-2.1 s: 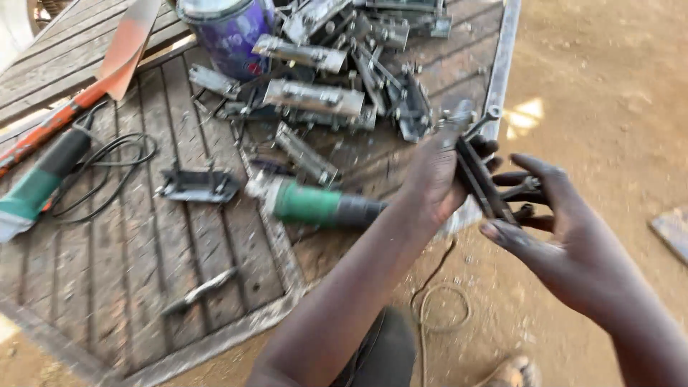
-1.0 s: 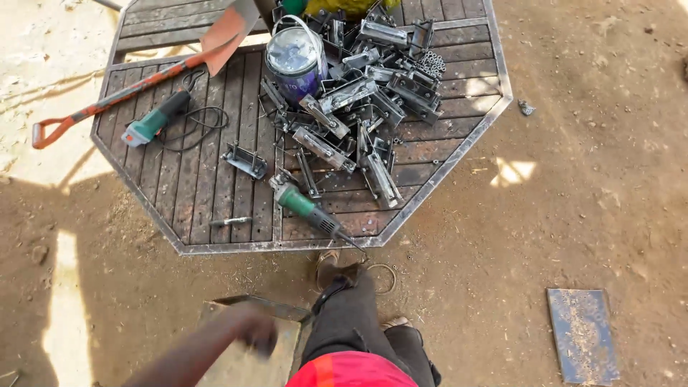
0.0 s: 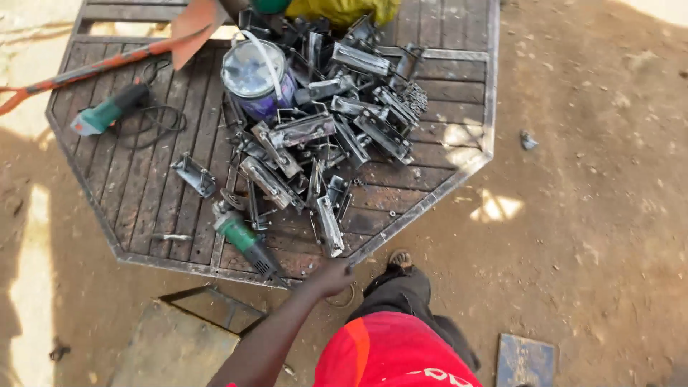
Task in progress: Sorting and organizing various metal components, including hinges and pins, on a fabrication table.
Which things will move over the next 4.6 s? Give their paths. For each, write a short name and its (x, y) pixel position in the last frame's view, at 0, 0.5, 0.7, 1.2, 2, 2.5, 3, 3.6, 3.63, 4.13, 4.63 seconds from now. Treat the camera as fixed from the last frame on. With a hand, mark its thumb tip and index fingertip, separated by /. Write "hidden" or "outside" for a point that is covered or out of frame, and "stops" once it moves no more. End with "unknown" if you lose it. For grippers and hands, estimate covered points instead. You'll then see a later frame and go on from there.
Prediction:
metal hinge bracket with bolts: hidden hidden hidden (443, 171) (452, 158) (463, 151) (460, 138) (455, 139) (458, 138) (459, 142) (446, 159)
left hand: (353, 276)/(349, 277) (428, 186)/(428, 190) (430, 170)/(432, 176) (431, 156)/(430, 164) (417, 147)/(431, 150) (424, 141)/(429, 147) (421, 126)/(426, 138) (430, 131)/(435, 140) (431, 127)/(436, 138) (432, 127)/(444, 136) (426, 152)/(425, 156)
right hand: (546, 371)/(546, 367) (528, 200)/(542, 203) (478, 133)/(475, 121) (424, 104)/(424, 104) (449, 122)/(444, 122) (464, 83)/(450, 94) (436, 93)/(435, 99) (439, 97)/(447, 106) (443, 98)/(446, 104) stops

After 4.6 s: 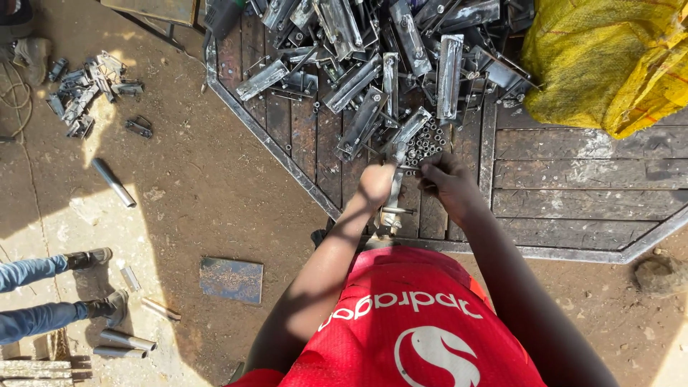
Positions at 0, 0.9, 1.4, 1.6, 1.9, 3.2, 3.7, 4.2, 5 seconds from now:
metal hinge bracket with bolts: (394, 196) (371, 204) (387, 198) (389, 190) (386, 191) (386, 188) (379, 190) (378, 186) (369, 184)
yellow woven sack: (607, 65) (618, 35) (601, 41) (624, 50) (603, 51) stops
left hand: (396, 171)/(395, 173) (387, 196)/(377, 174) (382, 185)/(387, 173) (385, 165)/(386, 171) (377, 163)/(380, 168) (375, 154)/(384, 163) (368, 163)/(380, 174) (359, 155)/(368, 165) (343, 156)/(353, 165)
right hand: (427, 164)/(424, 167) (580, 73)/(625, 78) (561, 90)/(593, 95) (547, 113)/(569, 130) (422, 181)/(417, 190) (412, 196)/(410, 194) (407, 201)/(405, 201) (403, 191)/(406, 187) (393, 207)/(398, 196)

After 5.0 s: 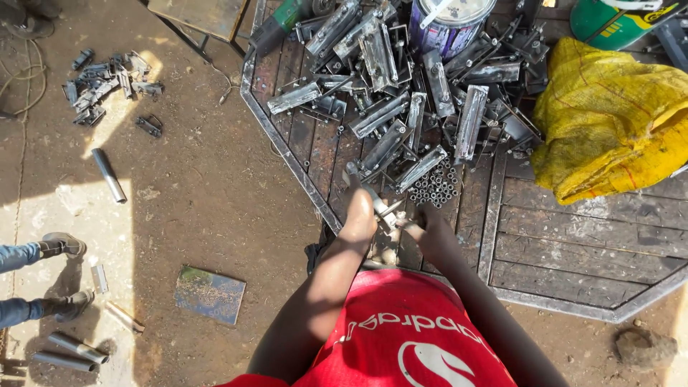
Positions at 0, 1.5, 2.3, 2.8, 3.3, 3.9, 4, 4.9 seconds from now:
metal hinge bracket with bolts: (381, 209) (379, 196) (388, 200) (390, 202) (395, 207) (397, 207) (397, 208) (406, 212)
left hand: (360, 178)/(367, 188) (353, 168)/(365, 180) (368, 174)/(373, 187) (377, 170)/(379, 185) (380, 176)/(384, 189) (381, 177)/(383, 189) (384, 179)/(386, 192) (419, 193)/(405, 207)
right hand: (409, 230)/(414, 221) (409, 219)/(407, 209) (408, 232)/(408, 223) (408, 233)/(414, 219) (425, 234)/(424, 227) (425, 238)/(416, 229) (423, 234)/(421, 225) (448, 190)/(446, 191)

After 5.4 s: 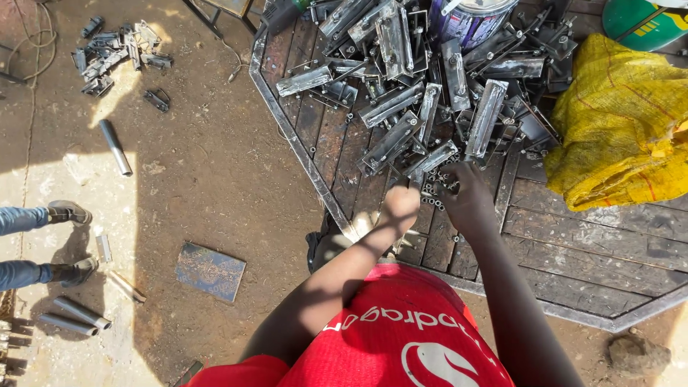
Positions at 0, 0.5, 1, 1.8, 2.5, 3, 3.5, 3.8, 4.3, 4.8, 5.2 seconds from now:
metal hinge bracket with bolts: (406, 215) (409, 213) (407, 213) (408, 212) (409, 212) (410, 214) (408, 215) (404, 221) (396, 214) (435, 200) (540, 234)
left hand: (414, 196)/(413, 202) (411, 186)/(412, 199) (410, 185)/(415, 198) (409, 184)/(413, 200) (410, 185)/(414, 201) (416, 184)/(414, 198) (409, 184)/(411, 197) (412, 190)/(406, 195) (399, 185)/(389, 186) (423, 202)/(420, 202) (410, 189)/(413, 194)
right hand: (439, 189)/(439, 179) (437, 184)/(436, 184) (440, 190)/(437, 176) (437, 186)/(441, 179) (438, 188)/(438, 172) (437, 180)/(444, 176) (439, 183)/(437, 174) (445, 182)/(446, 181) (439, 190)/(442, 185) (427, 224)/(446, 194) (523, 241)/(548, 229)

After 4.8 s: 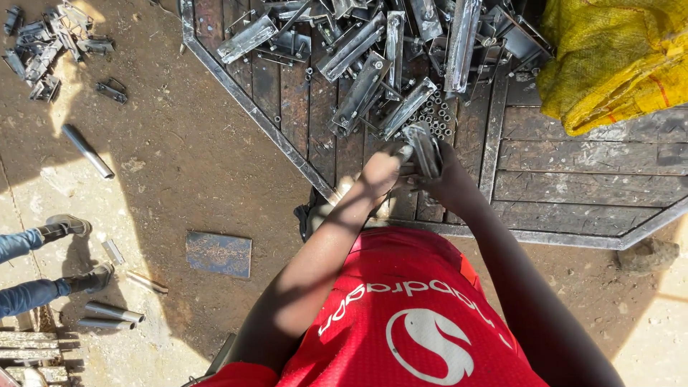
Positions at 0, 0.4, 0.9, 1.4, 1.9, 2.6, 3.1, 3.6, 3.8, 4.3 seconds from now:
metal hinge bracket with bolts: (423, 153) (540, 171) (560, 177) stops
metal hinge bracket with bolts: (360, 94) (360, 94) (360, 94) (370, 111) (412, 129) (385, 161) (384, 157) stops
left hand: (411, 154)/(408, 154) (396, 141)/(400, 147) (398, 140)/(390, 126) (355, 127)/(353, 127) (362, 116)/(367, 130) (390, 137)/(394, 153) (389, 133)/(395, 147) (383, 139)/(382, 143) (392, 135)/(388, 137) (384, 131)/(387, 141)
right hand: (413, 185)/(432, 146) (523, 181)/(549, 162) (502, 161)/(525, 147) (398, 130)/(400, 122) (424, 137)/(417, 130) (408, 139)/(406, 133) (422, 132)/(429, 121) (411, 144)/(412, 131) (421, 123)/(425, 121) (421, 132)/(422, 137)

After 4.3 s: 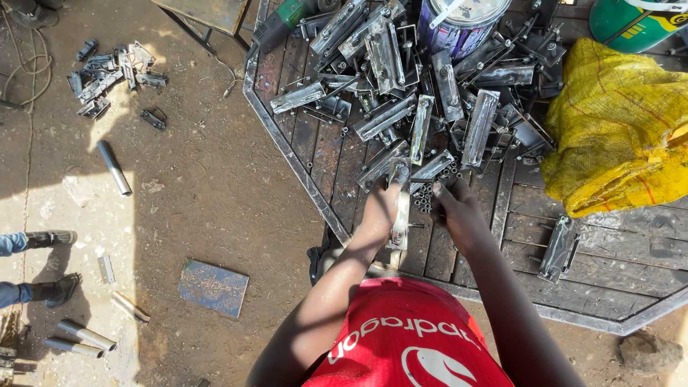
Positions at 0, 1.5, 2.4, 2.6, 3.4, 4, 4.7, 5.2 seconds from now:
left hand: (408, 182)/(408, 191) (394, 176)/(393, 184) (400, 182)/(399, 185) (392, 183)/(397, 189) (406, 183)/(410, 197) (410, 185)/(411, 196) (372, 164)/(393, 177) (359, 176)/(381, 182)
right hand: (439, 187)/(439, 192) (431, 218)/(426, 220) (432, 221)/(427, 222) (432, 229)/(430, 222) (460, 195)/(447, 176) (443, 194)/(442, 184) (432, 213)/(427, 220) (426, 226)/(424, 219)

